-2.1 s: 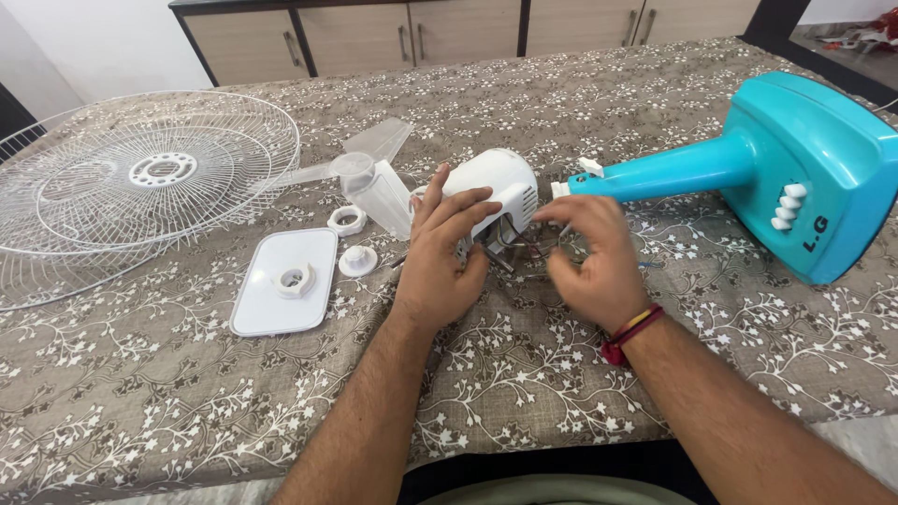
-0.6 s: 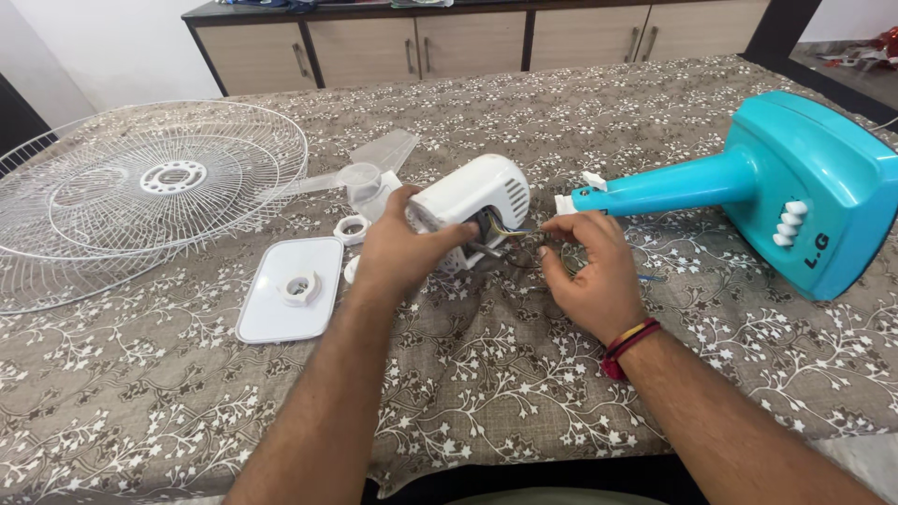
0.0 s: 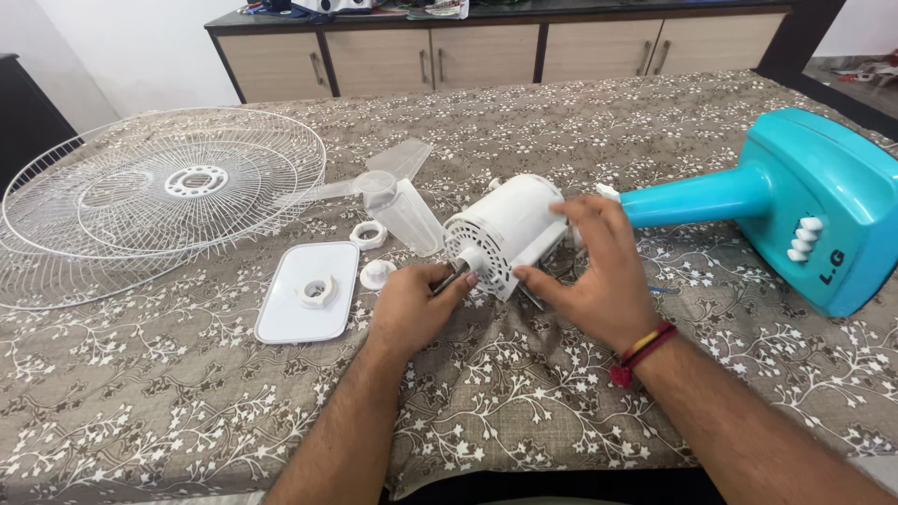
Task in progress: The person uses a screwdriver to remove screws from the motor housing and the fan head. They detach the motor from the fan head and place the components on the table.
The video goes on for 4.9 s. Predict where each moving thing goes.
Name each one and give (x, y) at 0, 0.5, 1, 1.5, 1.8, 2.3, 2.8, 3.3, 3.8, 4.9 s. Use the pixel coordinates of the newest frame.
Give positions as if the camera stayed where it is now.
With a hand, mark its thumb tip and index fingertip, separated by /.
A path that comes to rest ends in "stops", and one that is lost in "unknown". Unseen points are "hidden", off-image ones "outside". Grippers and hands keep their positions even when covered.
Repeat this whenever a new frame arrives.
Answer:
white fan motor: (505, 230) (497, 224) (498, 221) (495, 216) (499, 217) (510, 220) (480, 209) (277, 251) (216, 299) (175, 297)
left hand: (472, 280)/(456, 293) (453, 276)/(462, 289) (454, 273)/(471, 279) (451, 269)/(471, 279) (476, 267)/(441, 258) (532, 288)/(457, 199) (492, 280)/(419, 195) (290, 318)/(214, 242) (241, 347)/(155, 288) (211, 346)/(104, 311)
right hand: (522, 277)/(559, 206) (495, 282)/(524, 179) (494, 265)/(524, 271) (494, 270)/(528, 258) (498, 274)/(519, 261) (569, 242)/(593, 215) (554, 243)/(577, 224) (518, 259)/(535, 244) (512, 292)/(523, 283) (496, 290)/(506, 282)

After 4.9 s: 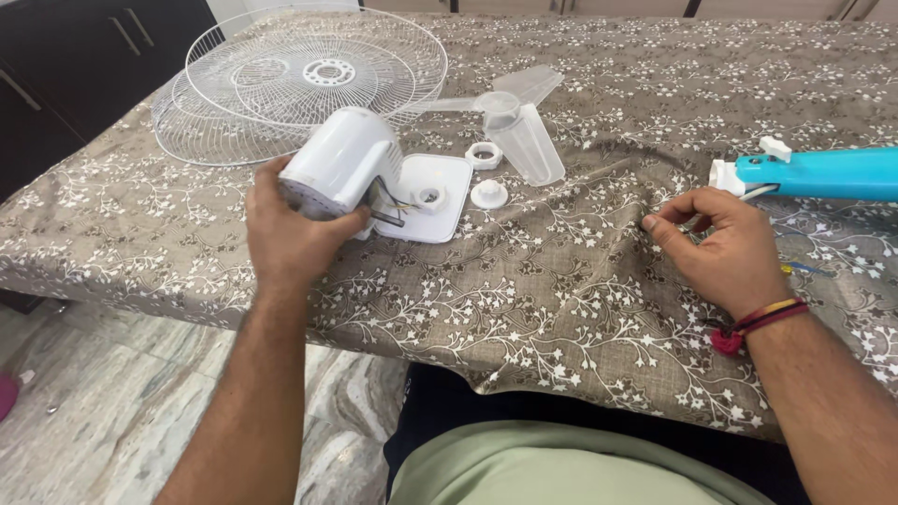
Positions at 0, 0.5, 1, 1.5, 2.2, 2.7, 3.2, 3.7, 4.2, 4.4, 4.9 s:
white fan motor: (342, 166) (316, 171) (332, 176) (361, 148) stops
turquoise fan base with neck: (849, 174) (849, 174) (849, 174) (849, 174) (849, 174) (849, 174) (849, 174) (849, 174) (849, 174) outside outside
yellow screwdriver: (784, 268) (784, 268) (784, 268) (784, 268) (784, 268) (784, 268) outside outside stops
left hand: (364, 219)/(283, 167) (345, 220)/(252, 169) (374, 219)/(256, 164) (574, 220)/(573, 193) (684, 261)/(673, 215) (679, 232)/(679, 222) (668, 231)/(660, 225) (682, 245)/(679, 238) (701, 223)/(675, 227) (693, 191)/(674, 178) (712, 229)/(710, 187)
right hand: (649, 226)/(662, 220) (646, 231)/(659, 226) (651, 238)/(662, 231) (666, 224)/(677, 224) (707, 242)/(711, 228) (794, 251)/(797, 234) outside (740, 215)/(754, 212) (802, 148)/(806, 140) (805, 131)/(812, 121) (719, 198)/(715, 197)

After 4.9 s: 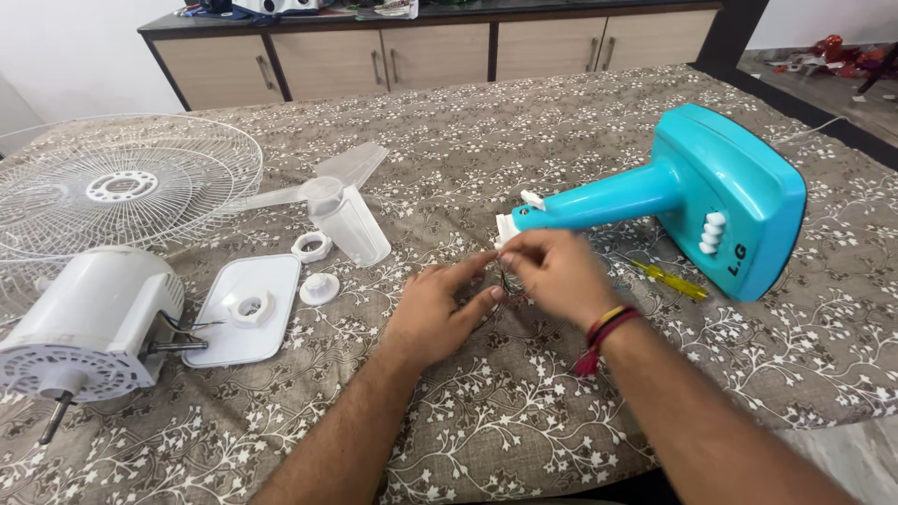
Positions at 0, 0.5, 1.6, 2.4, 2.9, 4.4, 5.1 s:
turquoise fan base with neck: (703, 192) (710, 192) (595, 174) (591, 176) (598, 179) stops
white wing-knob screw: (533, 199) (533, 199) (533, 199) (475, 245) (478, 246) (463, 246) (466, 256)
left hand: (499, 295)/(491, 255) (503, 304)/(497, 243) (506, 321)/(463, 252) (494, 304)/(462, 235) (495, 314)/(470, 247) (475, 297)/(438, 237) (474, 306)/(460, 263)
right hand: (506, 259)/(505, 257) (609, 221)/(580, 182) (509, 236)/(500, 223) (494, 254)/(489, 240) (473, 271)/(483, 236) (475, 262)/(462, 231) (460, 277)/(460, 248)

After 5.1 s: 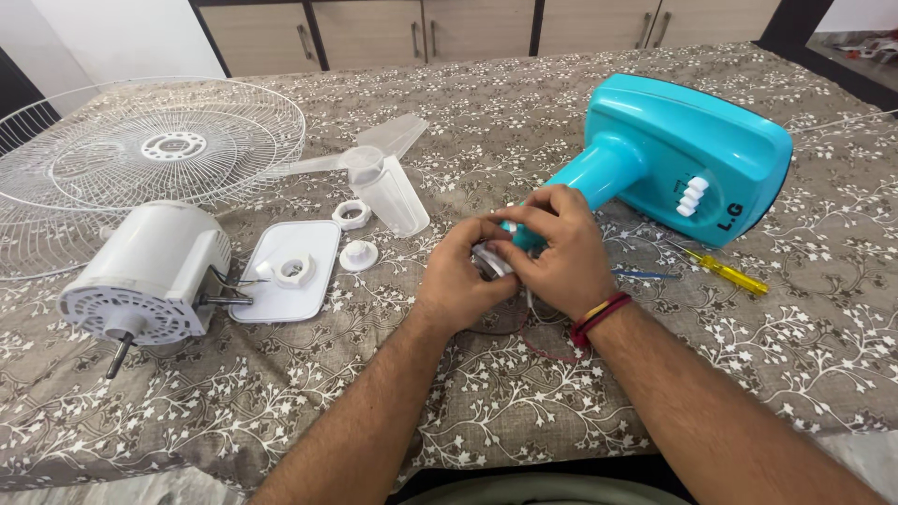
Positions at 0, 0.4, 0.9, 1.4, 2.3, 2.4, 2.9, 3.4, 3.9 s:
turquoise fan base with neck: (657, 159) (656, 162) (651, 159) (653, 161) (653, 161) (652, 163) (665, 174) (668, 184) (667, 182)
white wing-knob screw: (508, 226) (511, 216) (518, 210) (497, 223) (417, 276) (419, 276) (414, 276) (408, 277) (402, 278)
left hand: (512, 278)/(500, 233) (521, 283)/(492, 210) (531, 279)/(501, 209) (498, 237)/(492, 224) (428, 289)/(422, 262) (430, 289)/(425, 266) (426, 290)/(437, 278) (469, 285)/(470, 247) (517, 264)/(508, 244)
right hand: (501, 246)/(504, 217) (529, 220)/(515, 200) (531, 212)/(530, 203) (507, 232)/(510, 223) (523, 302)/(503, 231) (552, 271)/(508, 219) (535, 239)/(514, 233) (554, 268)/(517, 225) (564, 267)/(538, 249)

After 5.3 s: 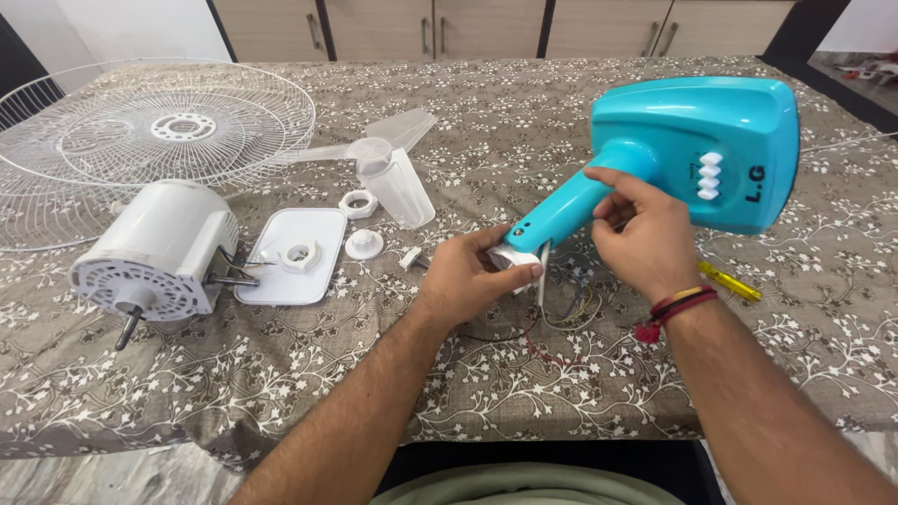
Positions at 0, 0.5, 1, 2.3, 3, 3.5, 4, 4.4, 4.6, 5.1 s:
turquoise fan base with neck: (671, 160) (625, 125) (581, 137) (594, 135) (593, 139) (595, 137) (594, 134) (592, 134) (601, 133) (619, 143)
yellow screwdriver: (724, 279) (724, 279) (724, 279) (724, 279) (687, 258) (663, 244) (724, 197) (640, 202) (598, 197) (576, 212)
thin blue tool: (662, 267) (662, 267) (662, 267) (662, 267) (662, 267) (641, 270) (689, 241) (721, 221) stops
left hand: (535, 274)/(508, 234) (503, 227)/(507, 253) (484, 216)/(506, 226) (552, 279)/(521, 225) (547, 279)/(515, 225) (549, 281)/(518, 227) (547, 281)/(515, 226) (543, 283)/(515, 227) (535, 282)/(516, 228) (527, 287)/(518, 229)
right hand: (595, 221)/(590, 169) (568, 202)/(548, 204) (558, 204)/(560, 202) (641, 268)/(634, 263) (689, 242)/(688, 233) (642, 284)/(646, 274) (702, 228)/(710, 215) (624, 222)/(613, 207) (579, 212)/(584, 201) (561, 233)/(578, 230)

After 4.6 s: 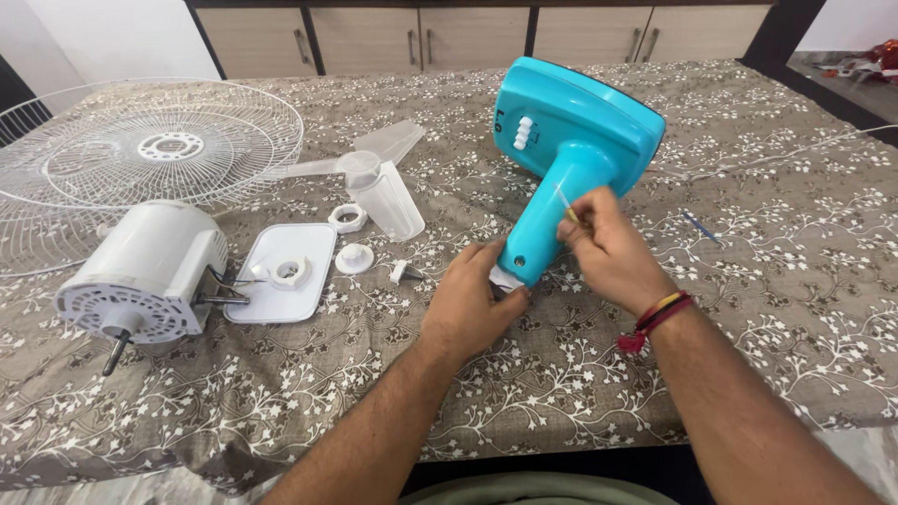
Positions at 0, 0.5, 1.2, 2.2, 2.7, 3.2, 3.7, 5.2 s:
turquoise fan base with neck: (577, 146) (595, 155) (591, 157) (594, 153) stops
yellow screwdriver: (572, 213) (550, 230) (539, 233) (533, 230) (534, 234) (533, 238) (532, 238) (528, 223)
left hand: (521, 294)/(500, 240) (513, 299)/(502, 241) (521, 300)/(509, 246) (518, 303)/(507, 245) (518, 304)/(509, 245) (517, 304)/(508, 244) (524, 305)/(506, 245) (530, 247)/(529, 205)
right hand: (562, 223)/(566, 211) (544, 245)/(561, 241) (552, 212)/(548, 187) (529, 213)/(530, 186) (532, 220)/(533, 197) (533, 224)/(530, 199) (519, 228)/(527, 201) (518, 231)/(510, 190)

